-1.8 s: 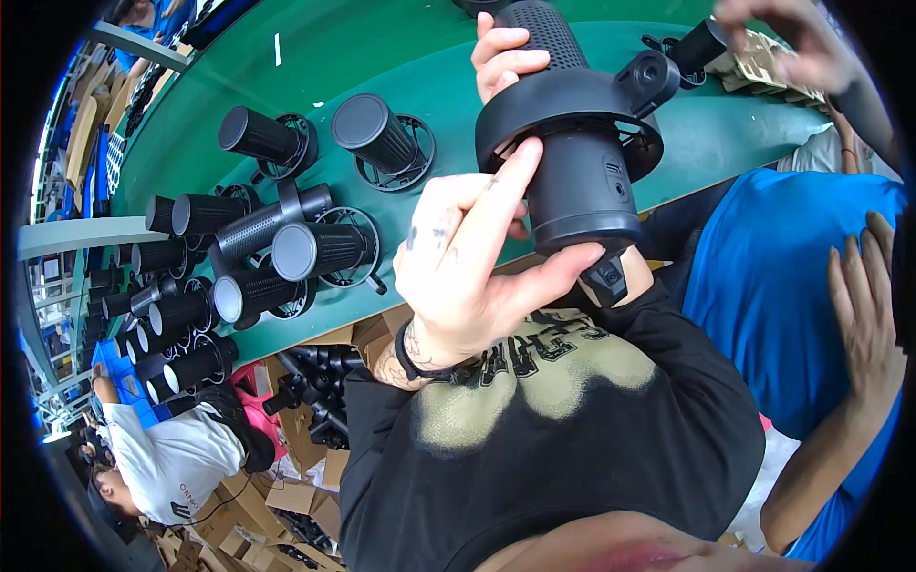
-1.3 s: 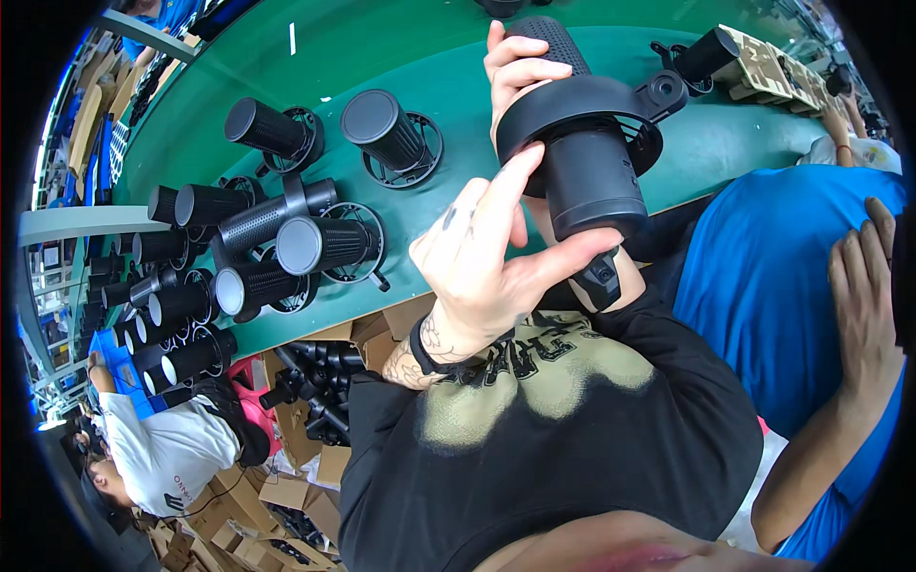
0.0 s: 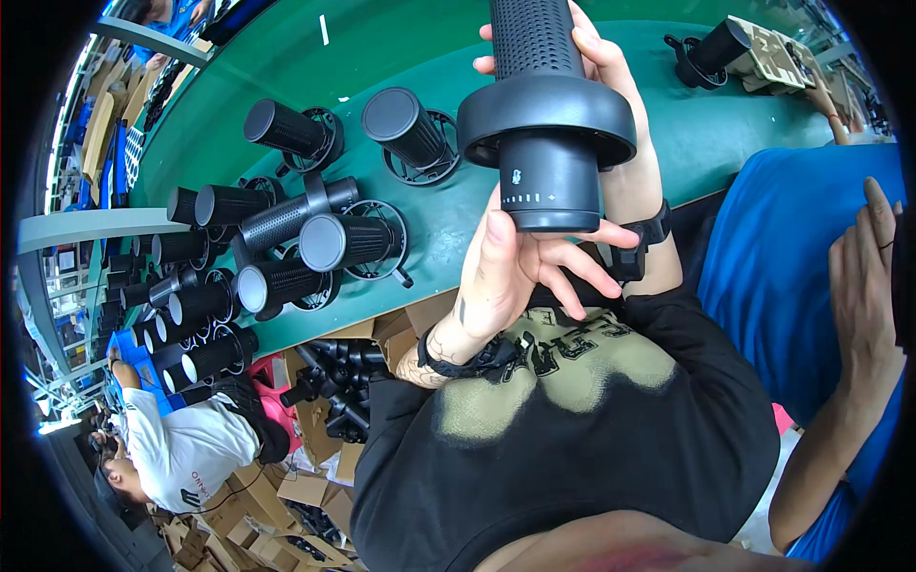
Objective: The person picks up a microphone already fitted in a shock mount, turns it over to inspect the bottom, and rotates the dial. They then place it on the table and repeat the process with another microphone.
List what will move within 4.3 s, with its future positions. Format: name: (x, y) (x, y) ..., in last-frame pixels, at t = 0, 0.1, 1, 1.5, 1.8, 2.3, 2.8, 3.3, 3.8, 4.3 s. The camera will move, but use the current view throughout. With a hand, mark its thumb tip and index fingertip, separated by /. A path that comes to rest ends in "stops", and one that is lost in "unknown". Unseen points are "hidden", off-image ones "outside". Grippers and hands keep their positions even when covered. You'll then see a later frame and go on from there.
black microphone in shock mount: (545, 117) (546, 118) outside outside stops
black microphone in shock mount: hidden hidden outside outside outside (526, 101) (567, 155) (561, 146) (482, 156) (446, 100)
left hand: (472, 191)/(576, 170) (473, 200)/(578, 181) (515, 222)/(519, 204) (511, 221)/(517, 211) (520, 211)/(527, 192) (523, 160)/(523, 130) (510, 220)/(595, 211) (507, 210)/(580, 213) (462, 242)/(514, 211) (375, 201)/(538, 157)
right hand: (570, 22)/outside (591, 29)/outside outside outside outside (637, 87)/(609, 35) (592, 46)/(511, 60) (586, 36)/(524, 47) outside (455, 92)/(464, 42)

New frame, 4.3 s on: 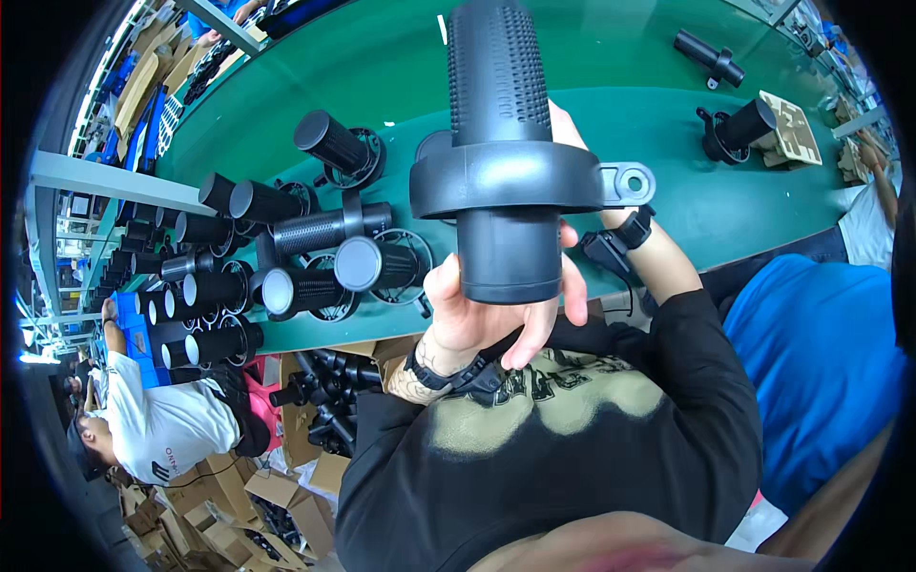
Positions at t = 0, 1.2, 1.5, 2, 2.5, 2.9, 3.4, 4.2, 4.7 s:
black microphone in shock mount: (504, 160) (553, 228) (562, 242) (562, 224) (563, 226) (571, 196) (545, 207) (599, 249) (582, 256)
left hand: (427, 240)/(573, 223) (464, 284)/(601, 299) (459, 270)/(604, 289) (480, 271)/(631, 292) (512, 285)/(624, 288) (548, 314)/(498, 257) (537, 276)/(505, 216) (540, 288)/(523, 213) (536, 268)/(525, 203)
right hand: (500, 141)/(514, 93) (671, 129)/(556, 92) (641, 113)/(557, 68) (590, 173)/(522, 173) (595, 153)/(538, 154) (594, 172)/(538, 157) (598, 168)/(550, 166) (553, 273)/(697, 237) (537, 283)/(637, 253)

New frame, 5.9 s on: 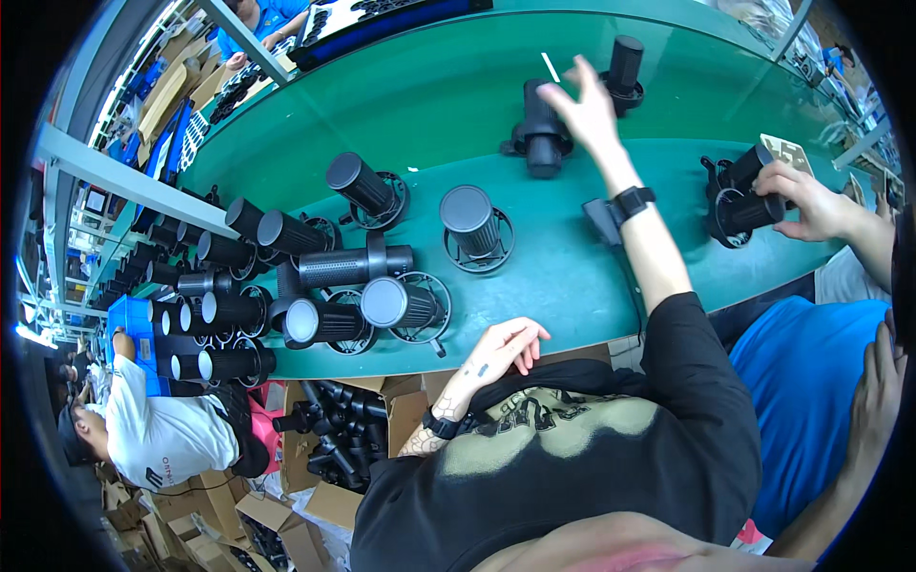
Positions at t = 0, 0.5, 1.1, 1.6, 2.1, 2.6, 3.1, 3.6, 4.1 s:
black microphone in shock mount: (541, 129) (573, 183) (586, 269) (577, 266) (591, 273) (586, 275) (570, 269) (596, 274) (559, 299)
left hand: (534, 330)/(546, 340) (547, 311)/(550, 282) (539, 301)/(615, 322) (522, 300)/(618, 323) (545, 338)/(607, 322) (546, 352)/(592, 318) (515, 292)/(607, 322) (502, 294)/(558, 302) (512, 297)/(545, 298)
right hand: (551, 88)/(593, 59) (581, 174)/(593, 143) (622, 228)/(568, 211) (621, 209)/(563, 218) (633, 196)/(557, 183) (623, 198)/(548, 191) (581, 216)/(539, 228) (620, 284)/(619, 209) (538, 346)/(598, 282)

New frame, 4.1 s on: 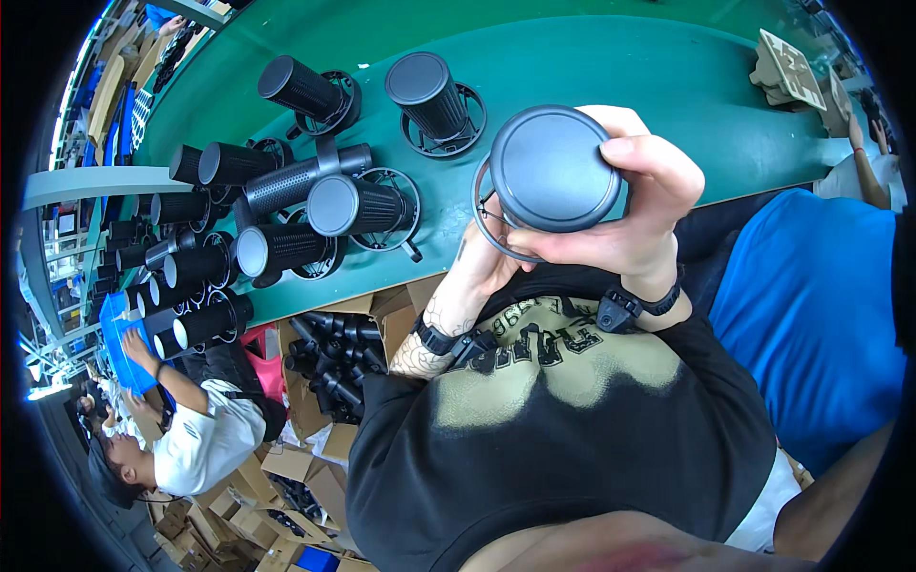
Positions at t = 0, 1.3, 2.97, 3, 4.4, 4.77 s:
black microphone in shock mount: (547, 179) (566, 180) outside outside hidden hidden
black microphone in shock mount: (432, 103) (432, 103) (432, 103) (432, 103) (545, 162) (579, 168)
left hand: (490, 184)/(531, 183) (547, 203)/(590, 217) (480, 247)/(507, 257) (478, 247)/(504, 256) (545, 283)/(530, 242) (563, 289)/(532, 248)
right hand: (527, 234)/(600, 136) (530, 227)/(613, 90) outside outside (571, 73)/(507, 54) (629, 114)/(532, 70)

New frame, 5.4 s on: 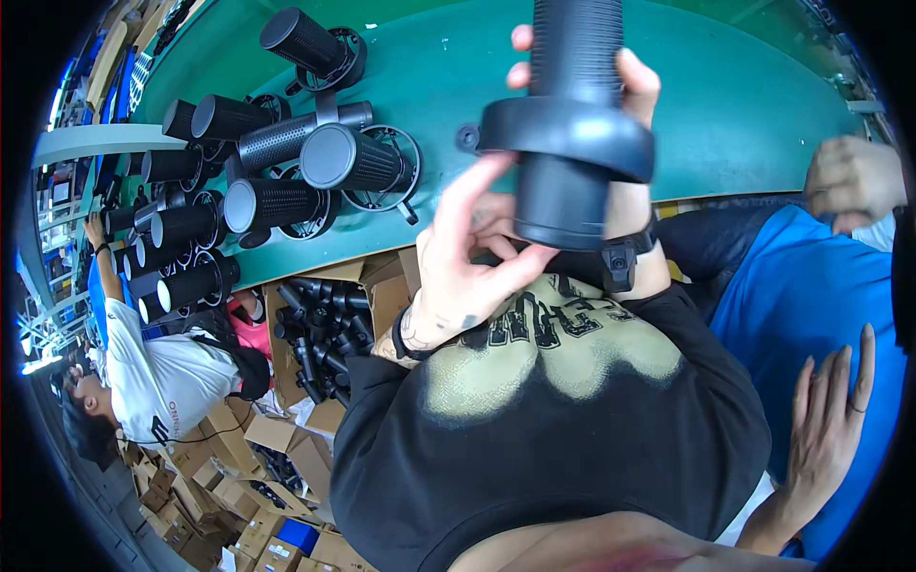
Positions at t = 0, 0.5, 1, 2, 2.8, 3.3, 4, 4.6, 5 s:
black microphone in shock mount: (570, 132) (518, 127) (495, 140) (558, 128) (562, 135) (575, 133) (564, 140) (544, 54) outside
left hand: (558, 242)/(515, 150) (514, 217)/(450, 127) (483, 231)/(421, 146) (565, 251)/(515, 154) (588, 252)/(535, 163) (575, 255)/(533, 171) (520, 217)/(533, 147) (503, 178)/(492, 112) (437, 254)/(443, 214)
right hand: (625, 51)/outside (573, 44)/(539, 39) (548, 43)/(538, 60) (582, 37)/(540, 29) (553, 72)/(483, 58) (576, 67)/(512, 43) (549, 204)/(676, 35) (587, 77)/outside outside

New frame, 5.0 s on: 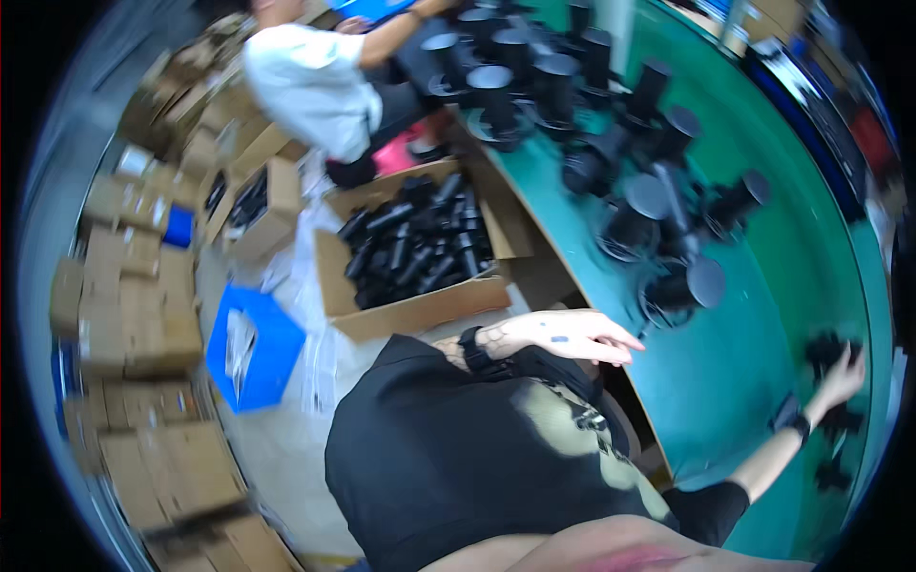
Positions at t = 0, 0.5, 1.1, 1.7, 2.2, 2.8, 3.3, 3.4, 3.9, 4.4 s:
black microphone in shock mount: (683, 287) (683, 287) (732, 365) (749, 371) (747, 378) (742, 386) (733, 389) (733, 386) (731, 381) (720, 380)
left hand: (624, 361)/(643, 349) (625, 344)/(639, 330) (667, 403)/(687, 357) (692, 398)/(717, 328) (692, 381)/(708, 348) (674, 423)/(715, 359) (699, 426)/(735, 340) (704, 422)/(729, 334) (713, 354)/(722, 335) (718, 341)/(721, 337)
right hand: (850, 342)/(864, 341) (670, 306)/(725, 241) (780, 350)/(772, 324) (795, 381)/(810, 347) (794, 373)/(809, 348) (787, 376)/(790, 344) (761, 372)/(755, 353) (764, 368)/(758, 350) (781, 367)/(781, 364) (765, 349)/(747, 348)

